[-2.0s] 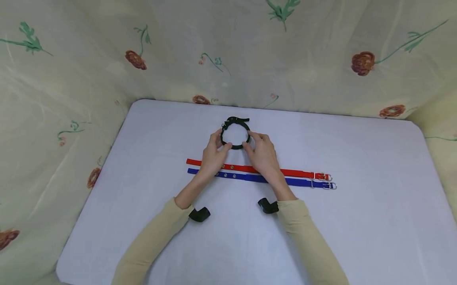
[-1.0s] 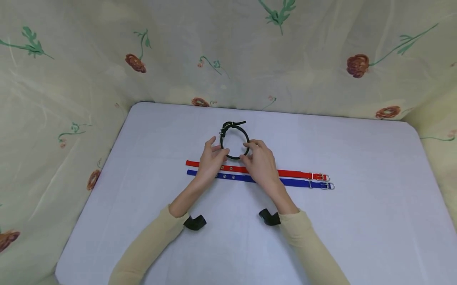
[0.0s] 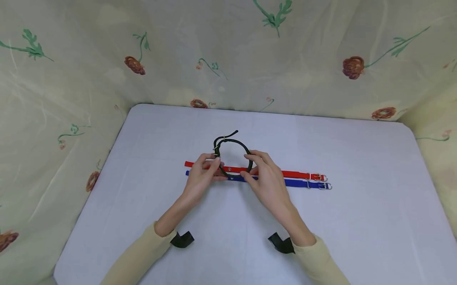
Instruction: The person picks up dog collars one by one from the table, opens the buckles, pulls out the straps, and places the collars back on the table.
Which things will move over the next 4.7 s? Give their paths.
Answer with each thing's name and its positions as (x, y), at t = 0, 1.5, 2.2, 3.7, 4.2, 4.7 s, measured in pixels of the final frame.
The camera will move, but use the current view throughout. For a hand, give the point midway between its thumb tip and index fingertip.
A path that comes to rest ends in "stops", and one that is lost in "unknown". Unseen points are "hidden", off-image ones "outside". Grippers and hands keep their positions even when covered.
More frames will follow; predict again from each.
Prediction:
black dog collar: (235, 176) (237, 201) (240, 210) (246, 212) stops
left hand: (229, 157) (235, 173) (246, 186) (242, 187) (239, 185) (247, 191)
right hand: (251, 163) (255, 185) (247, 185) (250, 190) (252, 188) (249, 192)

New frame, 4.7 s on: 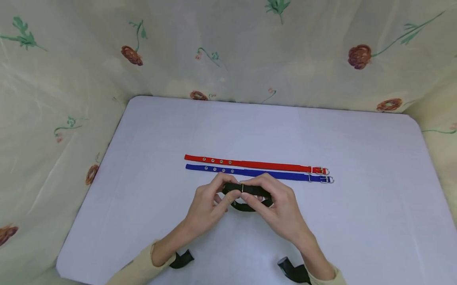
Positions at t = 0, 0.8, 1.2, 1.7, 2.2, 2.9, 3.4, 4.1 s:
left hand: (248, 186) (242, 183) (246, 186) (246, 186) (238, 179) (246, 186) (242, 184) (249, 191)
right hand: (250, 187) (251, 186) (250, 188) (250, 188) (252, 188) (259, 184) (255, 183) (253, 188)

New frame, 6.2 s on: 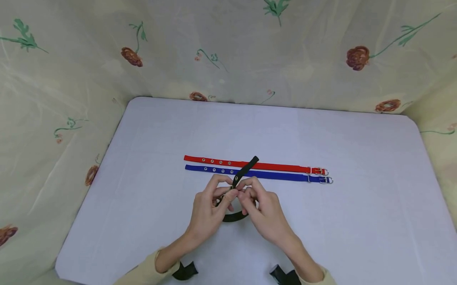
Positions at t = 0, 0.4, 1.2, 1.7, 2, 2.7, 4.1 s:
black dog collar: (235, 217) (235, 219) (237, 227) (238, 229) (239, 230) (238, 227) (242, 226)

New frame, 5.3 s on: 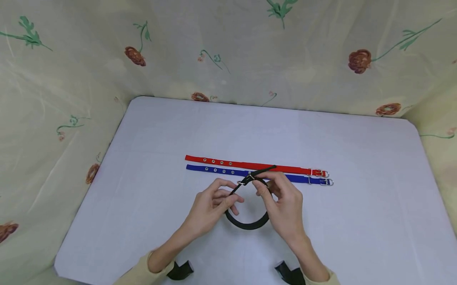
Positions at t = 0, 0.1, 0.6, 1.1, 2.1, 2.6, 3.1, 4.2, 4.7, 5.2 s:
black dog collar: (248, 226) (249, 226) (245, 229) (245, 228) (245, 226) (247, 225) (246, 224) (249, 226) (251, 224) (254, 214)
left hand: (246, 189) (247, 190) (248, 188) (246, 188) (245, 188) (244, 190) (246, 188) (241, 187) (230, 182) (207, 174)
right hand: (261, 179) (262, 178) (255, 184) (254, 185) (256, 185) (263, 180) (260, 183) (270, 178) (286, 173) (310, 168)

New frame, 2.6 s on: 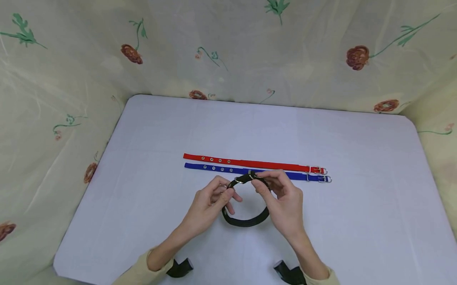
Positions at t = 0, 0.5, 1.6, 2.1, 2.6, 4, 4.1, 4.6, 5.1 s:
black dog collar: (246, 222) (244, 222) (247, 223) (250, 222) (252, 212) (256, 181) stops
left hand: (243, 188) (244, 186) (239, 186) (228, 180) (206, 172) (198, 170) stops
right hand: (262, 178) (258, 180) (269, 176) (284, 171) (308, 166) (328, 174) (328, 175) (324, 178) (324, 180)

